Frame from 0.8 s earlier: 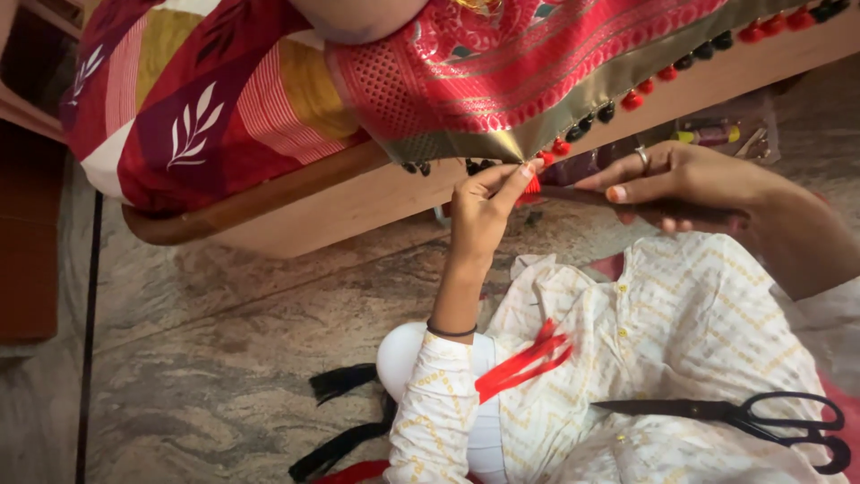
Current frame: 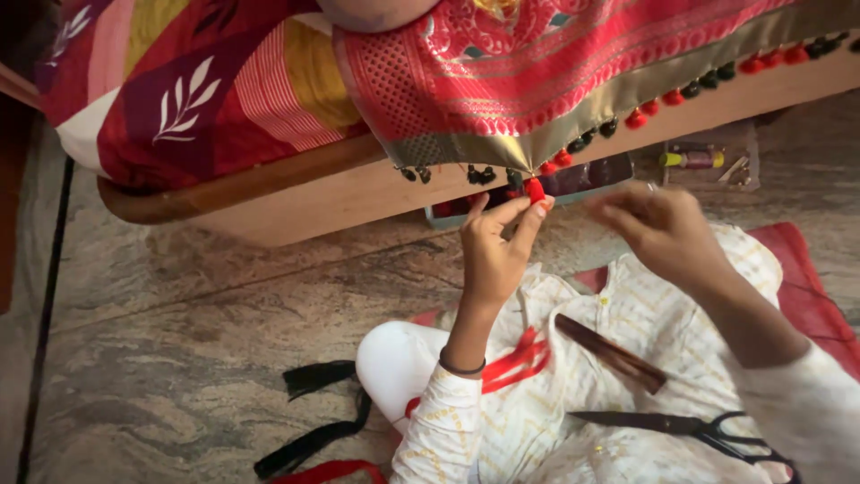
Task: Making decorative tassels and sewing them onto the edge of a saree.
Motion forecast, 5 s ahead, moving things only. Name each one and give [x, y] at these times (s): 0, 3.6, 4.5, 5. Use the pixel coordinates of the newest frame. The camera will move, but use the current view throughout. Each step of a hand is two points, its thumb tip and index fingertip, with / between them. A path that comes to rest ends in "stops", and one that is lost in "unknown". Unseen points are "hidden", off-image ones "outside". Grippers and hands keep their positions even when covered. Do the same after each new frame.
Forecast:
red thread tassel: [535, 190] [524, 170] [518, 174] [514, 169]
left hand: [543, 205]/[547, 204] [526, 175]/[531, 177] [519, 176]/[523, 178] [514, 169]/[522, 174]

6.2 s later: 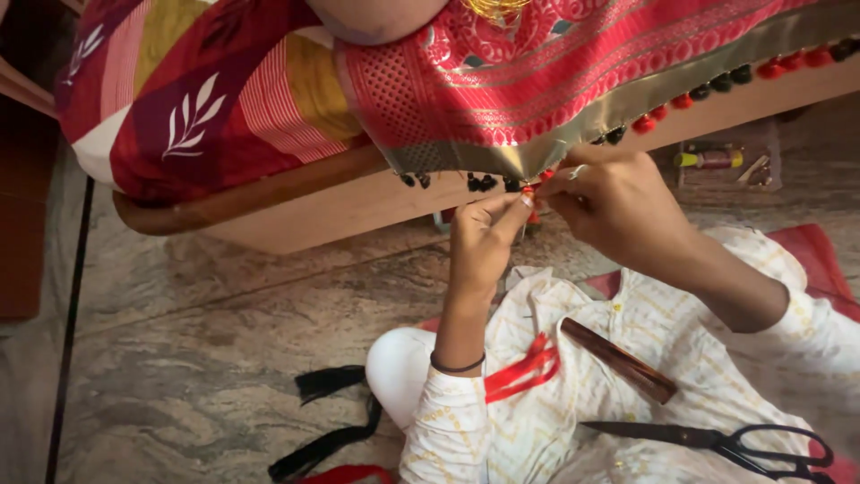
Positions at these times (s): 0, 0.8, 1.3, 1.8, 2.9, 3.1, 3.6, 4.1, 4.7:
red thread tassel: [528, 198] [514, 186] [510, 188] [506, 191] [508, 190] [506, 191] [501, 192] [517, 184] [514, 181]
left hand: [530, 202]/[542, 204] [515, 195]/[513, 189] [509, 194]/[519, 188] [510, 202]/[503, 192] [508, 199]/[502, 191] [507, 200]/[503, 191] [504, 199]/[513, 194] [517, 195]/[512, 194] [512, 190]/[514, 191]
right hand: [553, 202]/[543, 194] [504, 174]/[478, 160] [569, 187]/[554, 190] [510, 193]/[497, 186] [485, 173]/[483, 166] [514, 194]/[502, 187] [518, 200]/[511, 188] [545, 197]/[536, 187] [532, 179]/[524, 175]

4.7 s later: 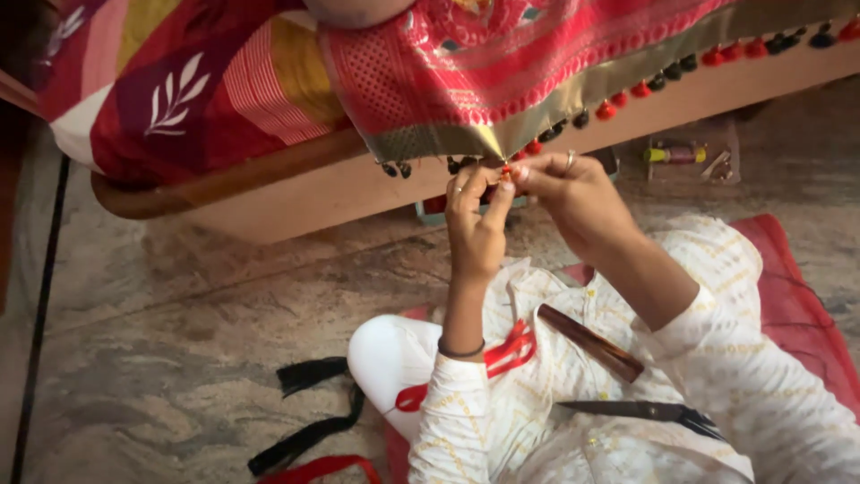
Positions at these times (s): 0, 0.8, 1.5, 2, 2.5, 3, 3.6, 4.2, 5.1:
red thread tassel: [507, 176] [516, 186] [517, 184] [510, 190] [525, 188] [510, 189] [512, 188] [524, 190] [516, 161]
thin metal needle: hidden [522, 221] hidden hidden [539, 208] hidden hidden hidden hidden
left hand: [505, 185]/[507, 186] [502, 190]/[500, 185] [515, 188]/[509, 186] [494, 180]/[496, 186] [523, 186]/[516, 177] [515, 176]/[507, 173] [498, 177]/[503, 177] [487, 176]/[517, 174] [532, 192]/[505, 162]
right hand: [524, 175]/[517, 171] [535, 204]/[538, 198] [522, 198]/[523, 178] [538, 184]/[537, 187] [540, 176]/[541, 170] [526, 178]/[524, 167] [519, 191]/[520, 179] [553, 151]/[551, 150] [623, 359]/[629, 356]

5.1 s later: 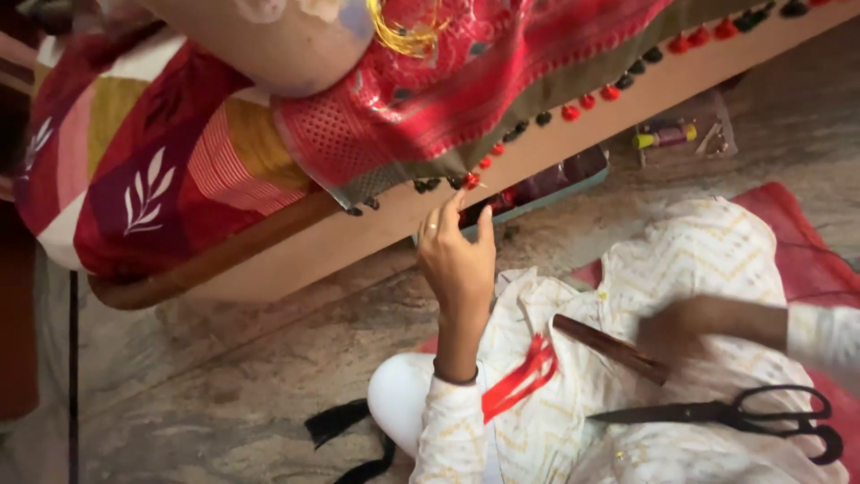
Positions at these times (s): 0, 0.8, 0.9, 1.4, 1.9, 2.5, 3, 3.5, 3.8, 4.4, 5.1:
black-handled scissors: [712, 411] [731, 359] [730, 319] [652, 252] [630, 258] [617, 262] [601, 256] [613, 243] [605, 187] [590, 159] [639, 192]
red thread tassel: [472, 180] [467, 188] [453, 191] [452, 194] [457, 197] [461, 197] [458, 197] [445, 182] [445, 182] [450, 178] [470, 189]
thin metal needle: hidden [505, 203] [505, 203] hidden hidden hidden hidden hidden [451, 207] [451, 210] [466, 233]
left hand: [491, 210]/[458, 188] [464, 188]/[460, 195] [443, 199]/[446, 205] [438, 210]/[449, 216] [443, 213]/[451, 219] [445, 215]/[454, 223] [448, 214]/[455, 223] [449, 211]/[441, 208] [463, 217]/[463, 210] [463, 223]/[469, 218] [473, 242]/[476, 236]
right hand: [630, 346]/[636, 342] [736, 401]/[706, 376] [692, 365]/[708, 360] [632, 299]/[646, 311] [637, 298]/[650, 312] [640, 305]/[661, 313] [627, 299]/[652, 309] [643, 298]/[672, 278] [696, 218]/[661, 169] [701, 162]/[648, 123] [682, 180]/[657, 166]

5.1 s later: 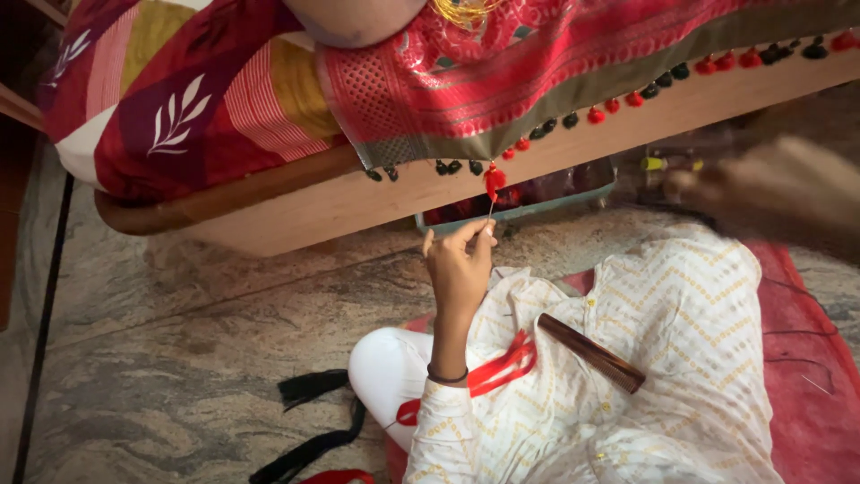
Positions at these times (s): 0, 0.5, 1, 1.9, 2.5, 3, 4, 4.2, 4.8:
brown comb: [591, 352] [591, 352] [581, 352] [577, 228] [638, 243] [672, 388] [677, 407] stops
black-handled scissors: [658, 202] [671, 437] [671, 449] [671, 449] [671, 449] [671, 449] [695, 288] [681, 243] [643, 221]
red thread tassel: [494, 180] [490, 174] [490, 174] [511, 208] [511, 217] [505, 202] [508, 213] stops
thin metal needle: [490, 211] [505, 279] [515, 327] hidden hidden hidden hidden hidden hidden
left hand: [490, 228]/[494, 224] [571, 332]/[569, 335] [510, 328]/[510, 330] [497, 193]/[508, 192] [502, 195]/[515, 192] [499, 190]/[502, 182] [506, 216]/[525, 216] stops
right hand: [701, 199]/[679, 183] [726, 462]/[699, 433] [585, 369]/[585, 348] [601, 231]/[555, 207] [612, 245]/[577, 240] [682, 401]/[667, 391] [742, 349]/[741, 325] [716, 313]/[735, 266] [689, 288]/[687, 221]

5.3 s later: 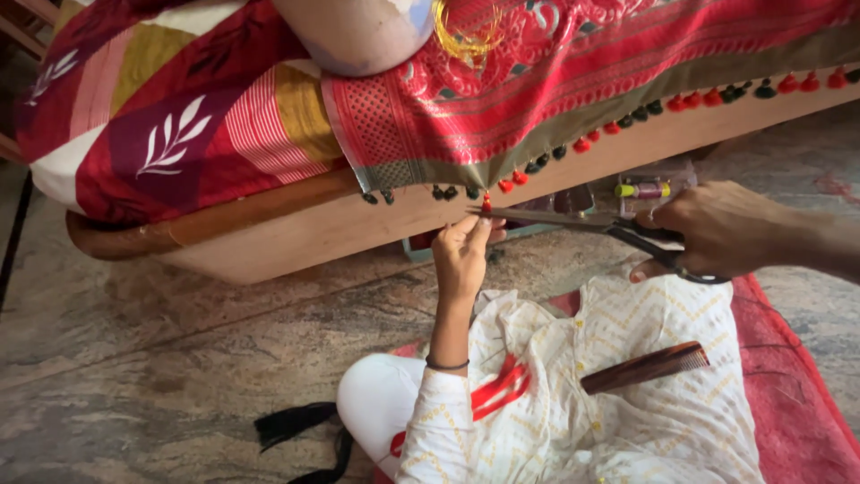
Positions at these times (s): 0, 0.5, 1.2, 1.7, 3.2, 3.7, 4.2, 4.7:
black-handled scissors: [607, 225] [629, 293] [636, 482] [623, 459] [626, 452] [634, 286] [651, 225] [649, 207]
red thread tassel: [486, 204] [476, 195] [476, 195] [476, 195] [465, 206] [484, 219] [498, 224] [504, 218]
left hand: [485, 215]/[496, 216] [468, 231]/[480, 233] [435, 246]/[425, 244] [442, 239]/[444, 239] [451, 199]/[453, 188] [482, 200]/[484, 191] [491, 204]/[488, 189] [495, 198]/[492, 188]
right hand: [636, 280]/[643, 233] [644, 334]/[662, 316] outside outside/[664, 468] [692, 476]/[660, 445] [675, 326]/[681, 303] [704, 256]/[688, 229] [691, 237]/[665, 207]

